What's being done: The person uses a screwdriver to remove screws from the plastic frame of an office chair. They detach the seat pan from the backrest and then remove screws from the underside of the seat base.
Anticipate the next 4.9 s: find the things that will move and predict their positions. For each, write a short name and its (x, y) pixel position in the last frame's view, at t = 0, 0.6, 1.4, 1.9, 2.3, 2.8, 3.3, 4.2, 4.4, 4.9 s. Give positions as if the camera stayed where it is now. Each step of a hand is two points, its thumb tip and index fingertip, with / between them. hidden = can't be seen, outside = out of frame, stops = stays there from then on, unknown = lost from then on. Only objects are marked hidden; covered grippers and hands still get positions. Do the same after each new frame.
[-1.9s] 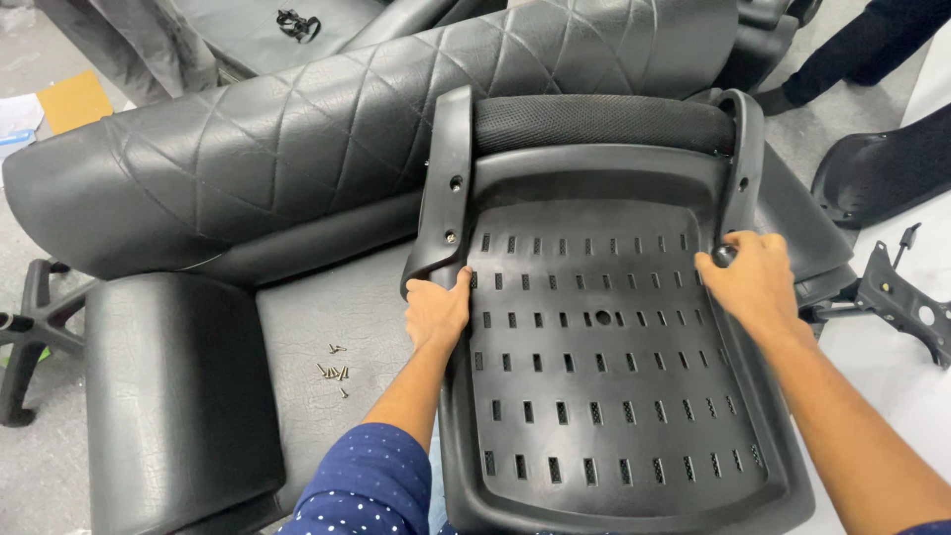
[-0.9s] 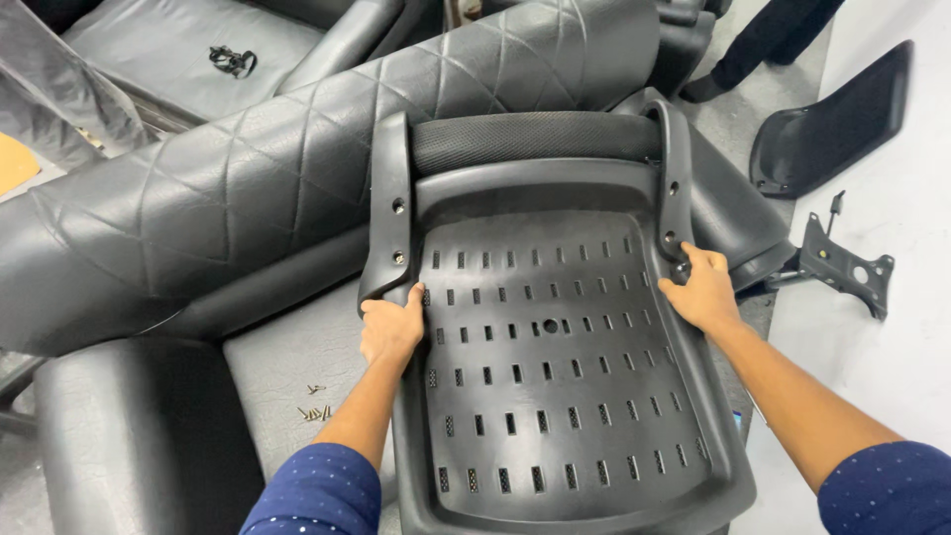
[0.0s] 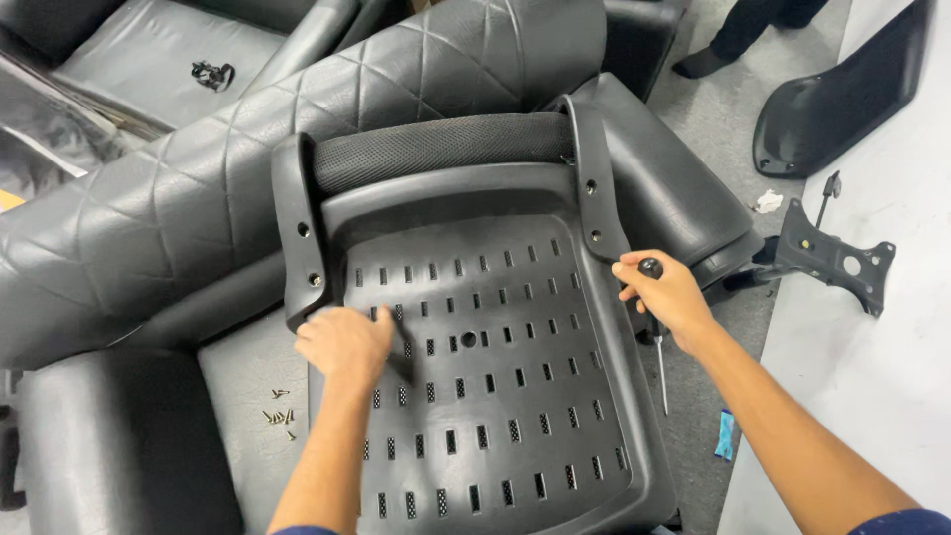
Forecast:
black-handled screwdriver: (655, 320) (651, 218) (635, 212) (621, 217) (614, 224) (615, 221) (623, 230) (625, 215) (625, 210) (604, 216)
black mesh seat cushion with armrests: (441, 150) (417, 159) stops
left hand: (384, 309)/(335, 325) (568, 197)/(520, 183) (576, 200)/(539, 176) stops
right hand: (618, 269)/(621, 261) (674, 202)/(688, 167) (667, 179)/(679, 154) (629, 202)/(633, 198) (646, 194)/(645, 194) (660, 194)/(633, 193) (689, 195)/(631, 212) (666, 178)/(672, 176) (664, 182)/(650, 175) (631, 189)/(635, 185)

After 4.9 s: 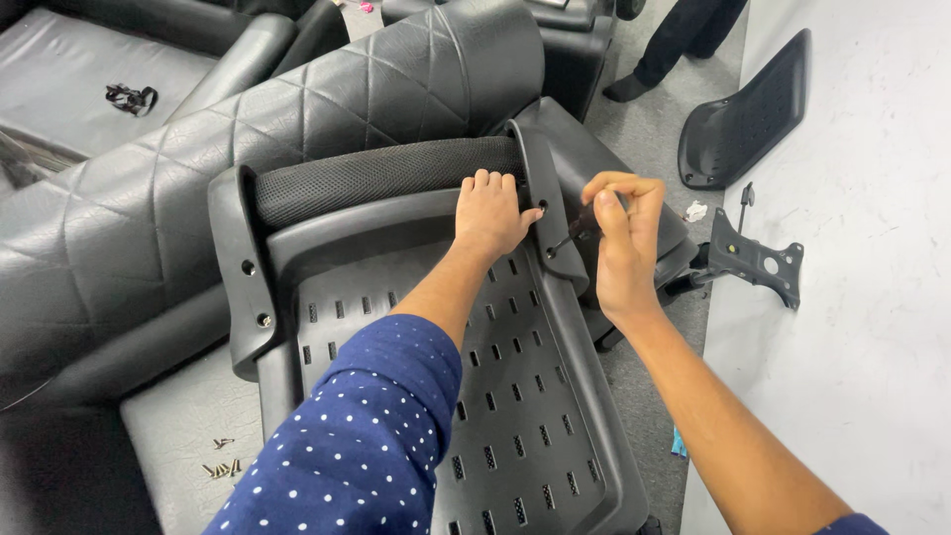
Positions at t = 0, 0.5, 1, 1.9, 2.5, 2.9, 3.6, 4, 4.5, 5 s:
right hand: (609, 194)/(611, 191) (631, 178)/(623, 179) (647, 177)/(631, 172) (640, 178)/(622, 172) (635, 179)/(612, 171) (619, 176)/(626, 175) (629, 174)/(615, 172) (610, 176)/(626, 175) (632, 166)/(623, 164) (654, 164)/(625, 164)

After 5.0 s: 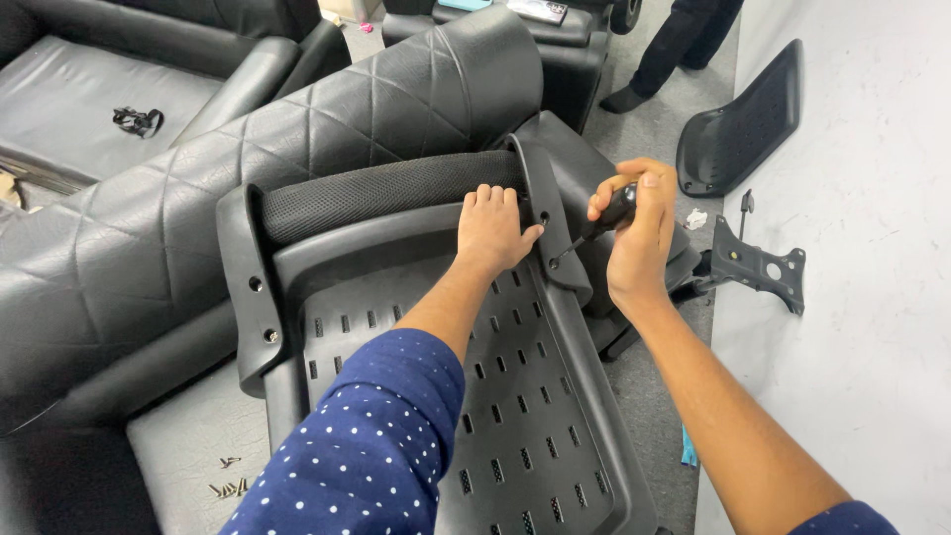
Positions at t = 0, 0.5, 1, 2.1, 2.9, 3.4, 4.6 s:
right hand: (647, 175)/(619, 176) (629, 180)/(599, 189) (623, 181)/(601, 174) (614, 175)/(610, 172) (635, 178)/(603, 166) (602, 183)/(603, 186) (597, 224)/(620, 182)

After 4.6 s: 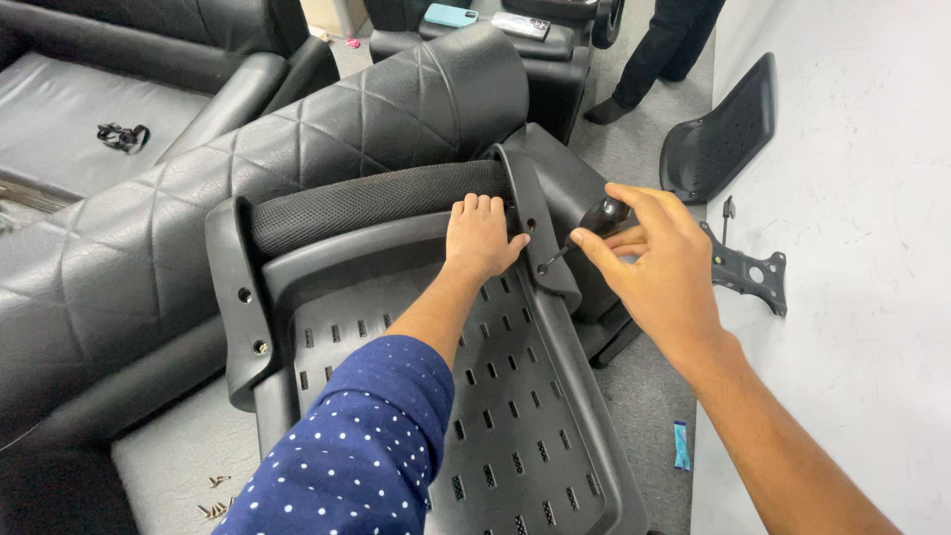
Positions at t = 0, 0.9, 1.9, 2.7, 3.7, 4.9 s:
black-handled screwdriver: (587, 229) (579, 236) stops
right hand: (585, 231)/(605, 189) (585, 238)/(599, 197) (571, 235)/(590, 207) (570, 238)/(581, 207) (597, 230)/(609, 208) (596, 229)/(596, 198)

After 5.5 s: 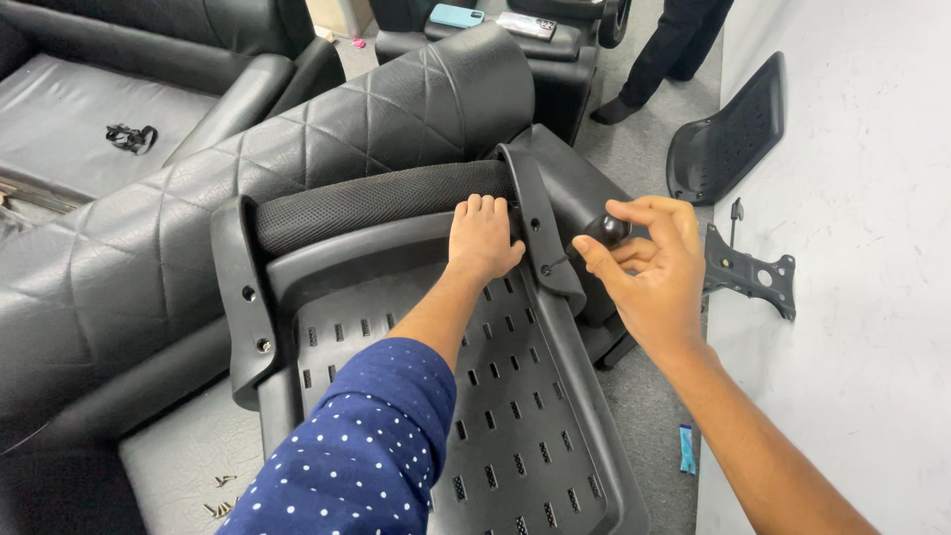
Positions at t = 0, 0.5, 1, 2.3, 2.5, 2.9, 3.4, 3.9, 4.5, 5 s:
black-handled screwdriver: (587, 241) (583, 249) (587, 246) (592, 241) (592, 245) (592, 246) (589, 248) (584, 248) (590, 241) (609, 230)
left hand: (518, 244)/(498, 213) (517, 244)/(499, 213) (519, 243)/(499, 213) (517, 244)/(499, 214) (516, 245)/(498, 214) (517, 246)/(498, 216) (516, 245)/(498, 214) (517, 245)/(499, 215) (517, 252)/(496, 217) (493, 263)/(470, 227)
right hand: (588, 241)/(607, 206) (599, 242)/(603, 216) (604, 237)/(601, 203) (612, 237)/(615, 211) (604, 236)/(619, 221) (616, 239)/(616, 212) (609, 245)/(619, 213) (596, 237)/(608, 205) (605, 237)/(612, 202) (645, 217)/(658, 187)

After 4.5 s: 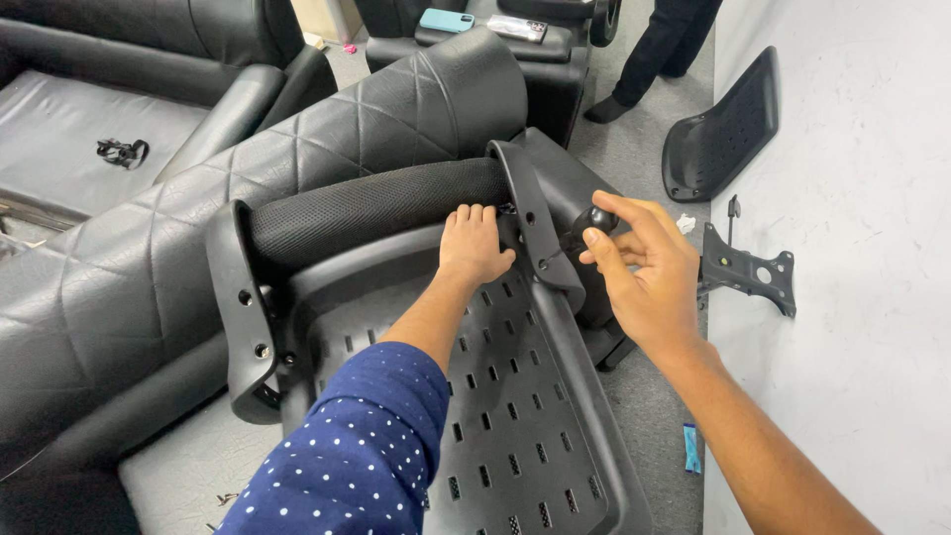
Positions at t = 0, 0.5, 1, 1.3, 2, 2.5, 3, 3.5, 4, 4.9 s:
black-handled screwdriver: (576, 238) (594, 226) (679, 251) (586, 327) (606, 419) (582, 411) (557, 346) (561, 307) (567, 343) (684, 361)
black perforated plastic backrest: (465, 392) (460, 396) (460, 392) (464, 395) (471, 422) (436, 401) (431, 339) (444, 265) (459, 278) (640, 328)
black mesh seat cushion with armrests: (377, 208) (377, 208) (377, 208) (377, 208) (417, 301) (405, 279) (374, 201) (395, 169) (384, 180) (384, 180)
left hand: (508, 252)/(485, 217) (484, 263)/(460, 228) (485, 267)/(461, 229) (487, 271)/(463, 232) (464, 349)/(444, 336) (422, 285)/(418, 284) (359, 189)/(386, 209) (367, 168)/(324, 170) (529, 374)/(502, 303) (673, 429)/(620, 394)
right hand: (591, 233)/(596, 198) (629, 212)/(640, 181) (657, 205)/(660, 192) (552, 341)/(587, 311) (529, 375)/(567, 362) (504, 356)/(532, 329) (506, 290)/(526, 278) (527, 247)/(551, 222) (516, 282)/(565, 244) (638, 355)/(671, 382)

